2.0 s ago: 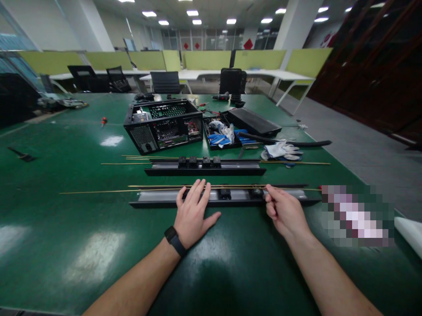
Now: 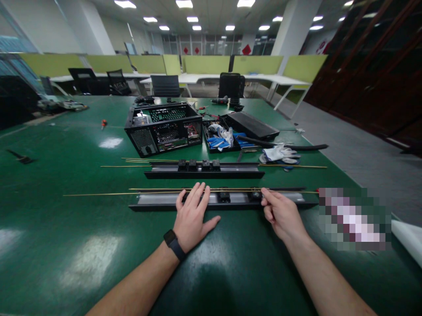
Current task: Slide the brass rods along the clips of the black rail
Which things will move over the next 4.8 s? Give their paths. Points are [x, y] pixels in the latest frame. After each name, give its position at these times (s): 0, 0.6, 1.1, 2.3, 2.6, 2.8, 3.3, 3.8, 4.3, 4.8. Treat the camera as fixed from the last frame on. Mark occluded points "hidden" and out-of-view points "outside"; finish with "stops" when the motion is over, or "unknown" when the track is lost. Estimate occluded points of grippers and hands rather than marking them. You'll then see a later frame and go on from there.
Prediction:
long thin brass rod: [191, 192] [195, 192] [198, 192] [203, 192] [202, 192] [203, 192] [204, 192] [208, 191] stops

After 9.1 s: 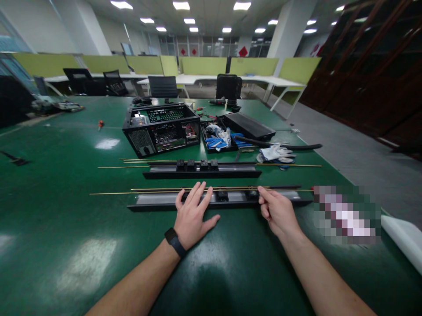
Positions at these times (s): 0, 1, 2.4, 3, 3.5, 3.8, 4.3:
long thin brass rod: [216, 190] [218, 190] [223, 191] [224, 190] [224, 191] stops

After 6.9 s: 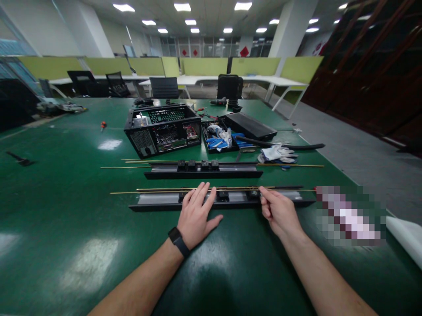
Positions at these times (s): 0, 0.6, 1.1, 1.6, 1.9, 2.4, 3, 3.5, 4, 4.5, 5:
long thin brass rod: [237, 190] [238, 191] [240, 191] [241, 191] [243, 191] [243, 191] [245, 190] [248, 191] [249, 190] [252, 190] [253, 190]

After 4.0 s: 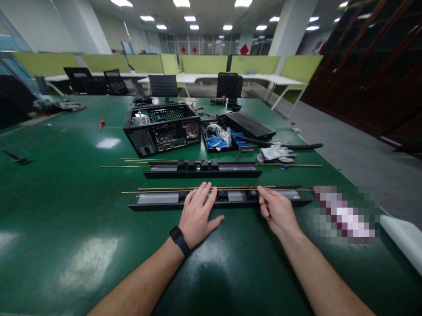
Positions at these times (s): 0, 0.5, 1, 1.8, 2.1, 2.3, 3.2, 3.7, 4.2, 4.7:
long thin brass rod: [248, 190] [251, 190] [252, 190] [256, 191] [255, 190] [255, 190] [260, 190] [262, 190] [266, 189] [269, 190]

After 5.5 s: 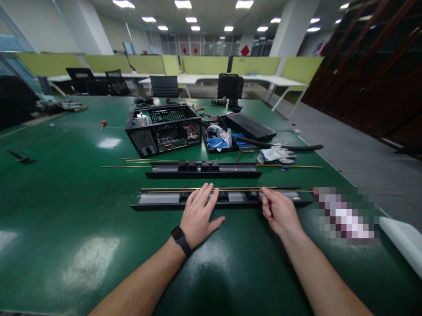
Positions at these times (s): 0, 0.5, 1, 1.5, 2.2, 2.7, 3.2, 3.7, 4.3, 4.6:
long thin brass rod: [272, 190] [275, 191] [276, 191] [279, 191] [281, 191] [283, 191] [283, 191] [287, 191] stops

